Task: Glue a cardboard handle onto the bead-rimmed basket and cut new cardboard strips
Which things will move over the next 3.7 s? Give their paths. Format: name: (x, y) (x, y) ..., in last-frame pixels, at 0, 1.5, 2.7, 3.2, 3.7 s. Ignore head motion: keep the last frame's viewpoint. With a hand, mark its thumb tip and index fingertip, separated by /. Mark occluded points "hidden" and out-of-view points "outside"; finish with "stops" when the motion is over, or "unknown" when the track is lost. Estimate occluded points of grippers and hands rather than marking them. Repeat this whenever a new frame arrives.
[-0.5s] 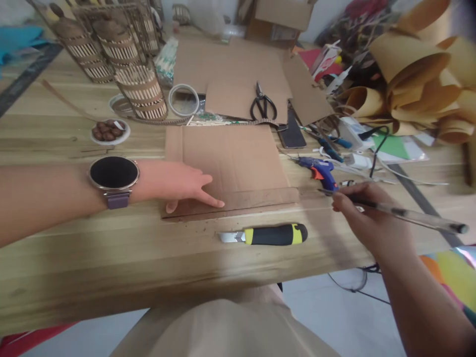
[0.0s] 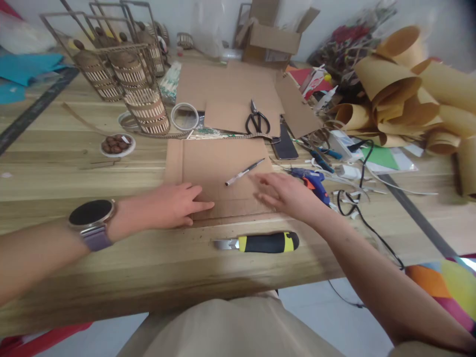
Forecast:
black and yellow utility knife: (258, 243) (274, 231) (287, 258) (287, 271) (255, 215)
long straight cardboard strip: (231, 207) (222, 177) stops
left hand: (190, 216)/(212, 205) (186, 212)/(197, 203) (208, 211)/(212, 209) (210, 208)/(213, 206) (225, 203)/(234, 190)
right hand: (259, 194)/(251, 177) (266, 233)/(261, 234) (270, 234)/(272, 232) (276, 263)/(260, 223) (250, 218)/(250, 215)

